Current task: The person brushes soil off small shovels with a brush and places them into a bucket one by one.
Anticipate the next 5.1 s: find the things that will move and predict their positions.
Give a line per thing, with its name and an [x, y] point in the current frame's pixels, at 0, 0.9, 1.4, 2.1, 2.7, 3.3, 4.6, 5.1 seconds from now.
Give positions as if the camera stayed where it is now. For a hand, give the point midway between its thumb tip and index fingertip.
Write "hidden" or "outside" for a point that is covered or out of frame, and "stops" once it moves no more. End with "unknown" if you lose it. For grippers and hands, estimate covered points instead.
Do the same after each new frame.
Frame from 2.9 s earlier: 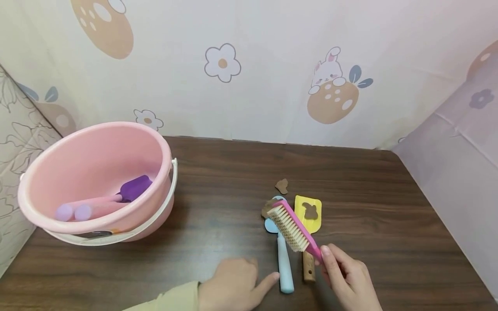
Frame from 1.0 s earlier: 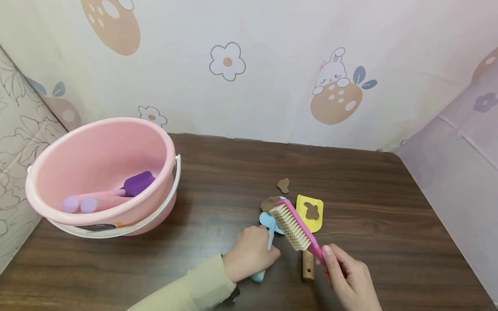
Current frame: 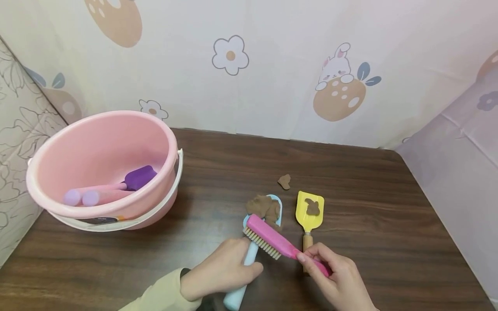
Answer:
pink scrub brush: [282, 244] [285, 229] [328, 207] [274, 237] [284, 226] [306, 217] [282, 245] [270, 252]
light blue shovel: [252, 247] [254, 243] [242, 243] [246, 243] [249, 246] [248, 244] [249, 236] [251, 243]
brown soil clump: hidden hidden [320, 168] [358, 171] stops
brown soil clump: hidden hidden [338, 163] [388, 155] stops
left hand: [262, 266] [261, 264] [248, 272] [251, 265] [252, 272] [251, 271] [254, 263] [256, 270]
right hand: [310, 263] [313, 247] [347, 225] [301, 256] [309, 246] [330, 238] [300, 261] [293, 268]

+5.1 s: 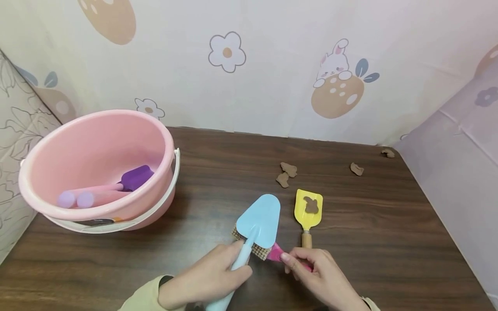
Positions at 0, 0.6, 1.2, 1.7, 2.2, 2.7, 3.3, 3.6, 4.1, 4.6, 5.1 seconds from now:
pink scrub brush: [269, 251] [306, 213] [281, 249] [342, 206] [329, 213] [320, 219] [311, 221] [307, 223] stops
light blue shovel: [249, 243] [249, 247] [252, 243] [242, 252] [226, 236] [200, 214] [121, 176] [100, 166] [92, 166] [96, 165] [119, 168]
left hand: [255, 270] [252, 277] [257, 272] [245, 280] [232, 261] [207, 235] [130, 194] [106, 184] [95, 182] [97, 181] [115, 180]
right hand: [292, 267] [325, 243] [295, 267] [352, 247] [338, 251] [332, 255] [326, 257] stops

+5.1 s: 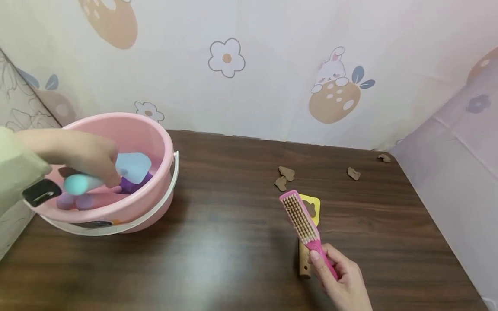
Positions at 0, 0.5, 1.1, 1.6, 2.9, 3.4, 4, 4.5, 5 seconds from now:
light blue shovel: [118, 171] [122, 170] [129, 172] [129, 183] stops
left hand: [114, 183] [127, 175] [129, 171] [136, 174] [210, 246] [250, 268] [286, 286] [305, 275] [315, 272]

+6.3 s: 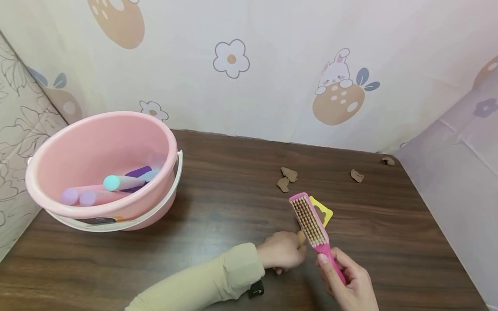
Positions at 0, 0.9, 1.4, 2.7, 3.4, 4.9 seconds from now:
pink scrub brush: [314, 230] [311, 227] [309, 228] [303, 229] [289, 236] [287, 239]
yellow shovel with wooden handle: [307, 232] [287, 235] [273, 227] [264, 234] [261, 230] [261, 231]
flat brown soil clump: [320, 213] [300, 211] [287, 210] [280, 215] [283, 207] [264, 199]
left hand: [309, 256] [285, 259] [273, 253] [262, 263] [261, 259] [257, 261]
right hand: [329, 264] [326, 260] [325, 262] [327, 257] [313, 257] [312, 260]

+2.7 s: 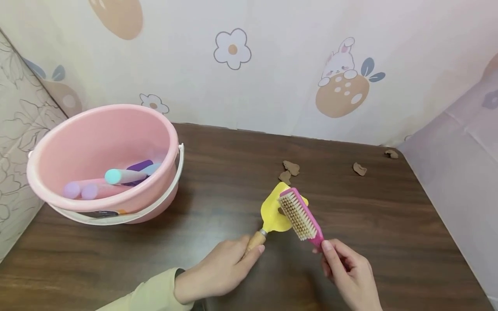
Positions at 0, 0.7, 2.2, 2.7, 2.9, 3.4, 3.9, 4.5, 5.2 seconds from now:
pink scrub brush: [305, 223] [291, 230] [289, 233] [306, 219] [333, 215] [302, 233] [296, 223] [299, 232] [291, 238]
yellow shovel with wooden handle: [266, 228] [263, 225] [263, 226] [260, 231] [255, 221] [262, 233] [259, 232] [265, 219] [269, 229]
flat brown soil clump: [282, 210] [285, 202] [266, 193] stops
left hand: [264, 256] [262, 252] [259, 254] [257, 256] [253, 252] [259, 258] [257, 257] [262, 249] [266, 258]
right hand: [329, 251] [314, 251] [313, 253] [329, 242] [350, 236] [324, 253] [321, 244] [318, 250] [314, 257]

